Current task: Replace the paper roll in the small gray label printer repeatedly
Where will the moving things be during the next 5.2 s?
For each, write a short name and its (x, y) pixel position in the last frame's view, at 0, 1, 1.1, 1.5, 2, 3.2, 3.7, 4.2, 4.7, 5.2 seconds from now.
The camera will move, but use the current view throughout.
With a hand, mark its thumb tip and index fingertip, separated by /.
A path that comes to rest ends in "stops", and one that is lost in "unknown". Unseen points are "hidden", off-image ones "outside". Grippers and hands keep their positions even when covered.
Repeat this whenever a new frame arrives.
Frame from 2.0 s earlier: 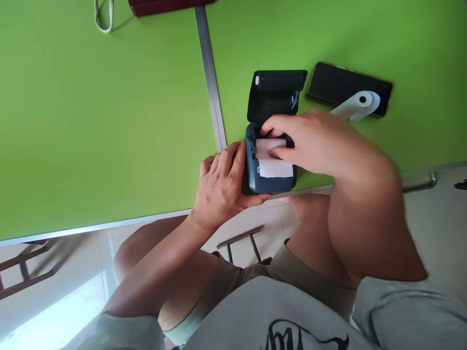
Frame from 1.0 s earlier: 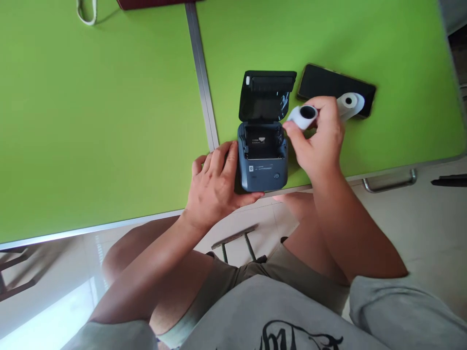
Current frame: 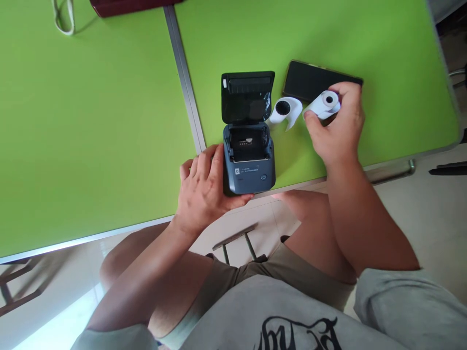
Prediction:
white paper roll with narrow core: (323, 105) (240, 146) (238, 145) (247, 152) (250, 155) (252, 168) stops
left hand: (257, 199)/(225, 144) (255, 196)/(224, 148) (254, 195)/(223, 146) (254, 199)/(246, 159) (253, 200)/(246, 165) (255, 193)/(240, 152) (254, 196)/(225, 150) unknown
right hand: (307, 114)/(325, 92) (252, 143)/(245, 149) (254, 144)/(246, 151) (266, 157)/(260, 161) (272, 119)/(280, 89) (260, 146)/(294, 154) (258, 146)/(291, 158) (260, 156)/(286, 162) (268, 129)/(285, 141) (262, 134)/(248, 132)

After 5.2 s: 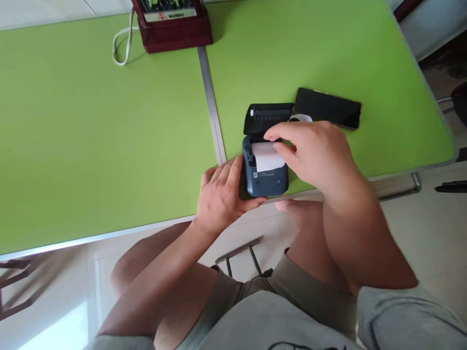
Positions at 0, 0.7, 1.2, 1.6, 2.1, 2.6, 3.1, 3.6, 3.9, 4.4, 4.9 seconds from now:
thin paper roll with wide black core: (298, 120) (298, 120) (298, 120) (298, 120) (298, 120) (294, 127) (295, 134) (279, 138) (270, 139) (265, 155) (267, 162)
white paper roll with narrow core: (267, 155) (265, 157) (290, 124) (354, 117) (323, 116) stops
left hand: (268, 196)/(241, 156) (269, 199)/(243, 156) (271, 202)/(242, 156) (272, 203)/(242, 156) (272, 201)/(242, 155) (273, 201)/(242, 155) (272, 201)/(242, 155) (267, 195)/(242, 156) (268, 195)/(242, 157) (268, 197)/(242, 155) (265, 198)/(261, 173)
right hand: (278, 143)/(265, 141) (274, 154)/(260, 146) (295, 142)/(293, 113) (338, 115)/(349, 113) (315, 131)/(333, 101) (283, 136)/(288, 108) (288, 142)/(287, 122) (276, 147)/(277, 129) (274, 145)/(277, 146) (272, 162)/(275, 166) (283, 142)/(288, 115)

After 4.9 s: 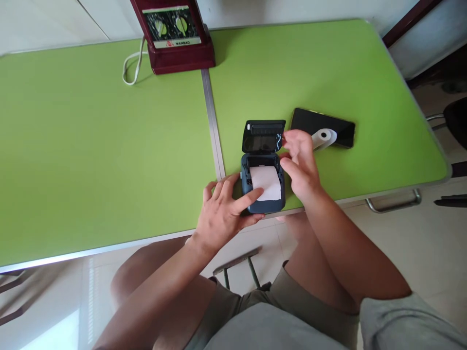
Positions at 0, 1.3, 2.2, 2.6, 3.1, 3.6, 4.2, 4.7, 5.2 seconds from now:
thin paper roll with wide black core: (265, 179) (268, 189) stops
left hand: (263, 214)/(260, 189) (247, 191)/(228, 203) (153, 165)/(194, 141) (208, 165)/(213, 135) (232, 179)/(231, 167) (265, 218)/(246, 167) (265, 219)/(249, 168) (267, 216)/(242, 167) (265, 216)/(243, 168)
right hand: (280, 162)/(285, 135) (272, 168)/(267, 155) (274, 161)/(272, 156) (272, 162)/(270, 156) (272, 158)/(268, 157) (285, 150)/(272, 156) (268, 186)/(268, 154) (271, 168)/(272, 152) (271, 167)/(269, 155)

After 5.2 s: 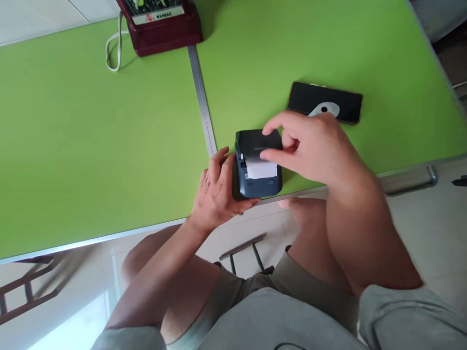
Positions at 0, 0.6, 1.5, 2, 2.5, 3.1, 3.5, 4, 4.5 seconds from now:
thin paper roll with wide black core: (261, 168) (259, 157) (294, 140) stops
white paper roll with narrow core: (323, 111) (323, 111) (323, 111) (323, 111) (326, 114) (261, 147) (256, 159) (260, 163) (262, 174)
left hand: (262, 203)/(236, 154) (261, 201)/(238, 155) (263, 199)/(238, 154) (263, 198)/(237, 154) (263, 198)/(237, 153) (263, 199)/(238, 155) (264, 201)/(241, 154) (262, 201)/(256, 169) (262, 202)/(257, 170)
right hand: (264, 150)/(262, 137) (266, 155)/(257, 149) (287, 146)/(288, 135) (317, 129)/(322, 105) (312, 123)/(334, 92) (265, 148)/(255, 143) (261, 159)/(263, 171) (280, 132)/(281, 110) (298, 118)/(298, 119)

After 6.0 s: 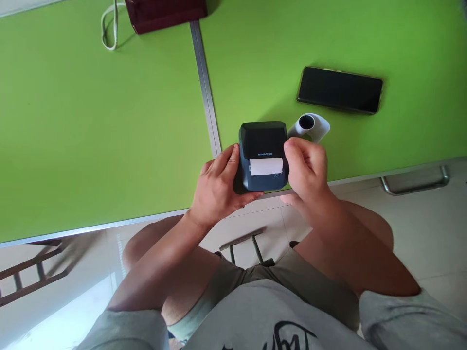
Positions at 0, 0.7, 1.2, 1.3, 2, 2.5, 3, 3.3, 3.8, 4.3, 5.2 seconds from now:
thin paper roll with wide black core: (304, 125) (304, 125) (304, 125) (304, 125) (304, 125) (304, 125) (304, 125) (304, 125) (296, 132) (275, 132) (265, 151)
white paper roll with narrow core: (266, 166) (266, 166) (266, 166) (266, 166) (265, 147) (426, 96) (338, 111) (343, 109) stops
left hand: (265, 195)/(243, 144) (267, 194)/(244, 143) (267, 193)/(242, 145) (267, 193)/(242, 145) (264, 193)/(241, 146) (266, 193)/(242, 145) (267, 193)/(240, 142) (267, 193)/(241, 142) (267, 192)/(242, 144) (265, 192)/(242, 143) (263, 190)/(255, 152)
right hand: (283, 142)/(300, 166) (278, 153)/(305, 152) (288, 113)/(295, 124) (275, 127)/(279, 131) (271, 145)/(267, 140) (422, 78)/(388, 82) (323, 123)/(329, 101) (313, 129)/(309, 107) (293, 138)/(291, 110) (275, 139)/(267, 120) (267, 163)/(269, 163)

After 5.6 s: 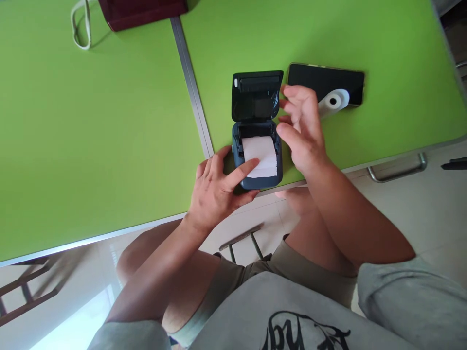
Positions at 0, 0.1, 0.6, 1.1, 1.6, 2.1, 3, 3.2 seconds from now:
thin paper roll with wide black core: (259, 152) (259, 152) (261, 164) (261, 164) (261, 164) (261, 164) (259, 148) (257, 147)
left hand: (260, 190)/(255, 158) (259, 189)/(255, 159) (258, 189)/(246, 150) (262, 190)/(233, 141) (262, 190)/(234, 143) stops
right hand: (275, 123)/(282, 96) (284, 118)/(289, 88) (257, 143)/(255, 124) (272, 121)/(266, 123) (269, 122)/(269, 121) (263, 158)/(266, 117) (257, 138)/(256, 137) (264, 147)/(255, 139)

